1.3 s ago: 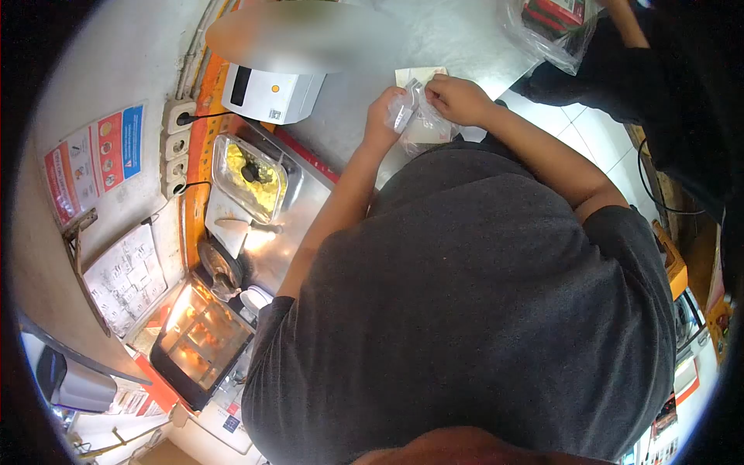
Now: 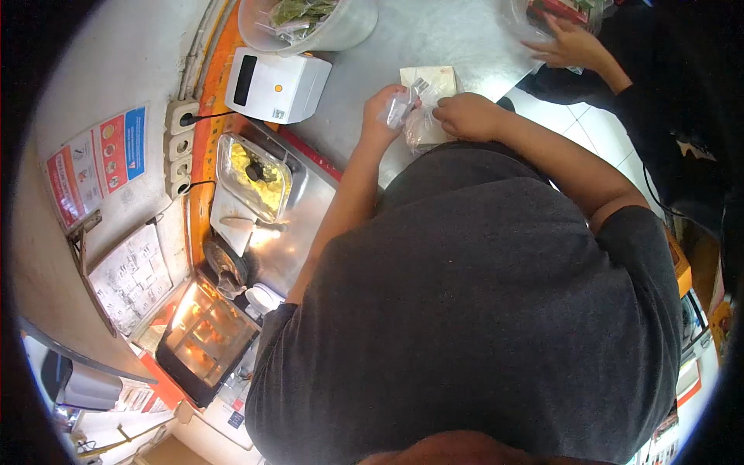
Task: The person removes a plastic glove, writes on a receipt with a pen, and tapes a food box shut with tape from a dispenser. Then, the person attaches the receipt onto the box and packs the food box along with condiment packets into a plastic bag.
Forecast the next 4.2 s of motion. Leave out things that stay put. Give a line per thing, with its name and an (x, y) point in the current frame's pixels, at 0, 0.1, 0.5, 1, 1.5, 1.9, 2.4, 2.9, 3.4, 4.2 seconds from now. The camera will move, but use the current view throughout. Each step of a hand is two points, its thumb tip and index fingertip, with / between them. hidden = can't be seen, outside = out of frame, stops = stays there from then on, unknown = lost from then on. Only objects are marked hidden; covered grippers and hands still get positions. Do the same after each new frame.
cream and red food box: (431, 100) (431, 100) (431, 100) (431, 100) (416, 100) (396, 81) (411, 63) (352, 69) (359, 111) (377, 99)
clear plastic bag: (401, 107) (401, 107) (405, 111) (389, 68) (372, 71) (385, 39) outside (326, 39) (279, 72) (375, 72)
left hand: (419, 103)/(411, 98) (421, 103)/(411, 97) (423, 105)/(414, 100) (353, 72)/(349, 50) (424, 115)/(394, 94) (372, 92)/(385, 81) (376, 75)/(394, 66) (296, 86)/(341, 52) (297, 72)/(330, 58) (289, 89)/(354, 43)
right hand: (445, 124)/(447, 119) (446, 127)/(444, 121) (450, 138)/(448, 132) (454, 87)/(453, 79) (386, 87)/(395, 74) (382, 73)/(379, 46) (358, 15)/(382, 19) outside (338, 108)/(304, 56) (370, 120)/(370, 97)

